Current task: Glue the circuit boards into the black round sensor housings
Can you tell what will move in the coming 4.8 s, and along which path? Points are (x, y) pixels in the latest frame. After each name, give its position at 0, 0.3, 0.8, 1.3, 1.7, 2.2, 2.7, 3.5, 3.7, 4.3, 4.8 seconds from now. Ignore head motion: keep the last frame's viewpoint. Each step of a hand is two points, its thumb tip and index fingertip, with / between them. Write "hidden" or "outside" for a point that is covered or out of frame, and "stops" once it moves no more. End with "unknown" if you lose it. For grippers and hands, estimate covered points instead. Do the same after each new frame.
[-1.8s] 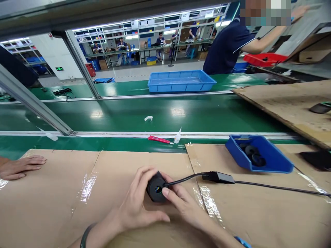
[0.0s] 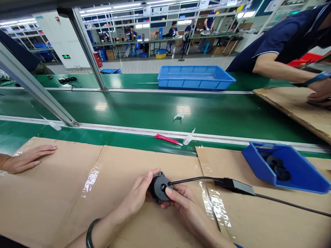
black round sensor housing with cable and inline box: (160, 188) (161, 188) (159, 191) (163, 190) (161, 191) (162, 190) (161, 190) (158, 194) (160, 193) (159, 195) (159, 196)
left hand: (153, 171)/(161, 171) (161, 182)/(161, 170) (151, 170)/(166, 173) (169, 198)/(169, 175) (160, 182)/(167, 182) (163, 183)/(167, 184) (162, 180)/(167, 185) (160, 185)/(164, 188) (163, 189)/(166, 186) (163, 184)/(164, 191) (162, 184)/(164, 191)
right hand: (165, 188)/(158, 191) (165, 193)/(158, 176) (164, 191)/(156, 187) (167, 189)/(160, 184) (165, 193)/(159, 176) (162, 193)/(157, 179) (162, 191)/(155, 176) (164, 200)/(159, 176) (165, 198)/(161, 175) (164, 196)/(154, 179) (164, 196)/(154, 182)

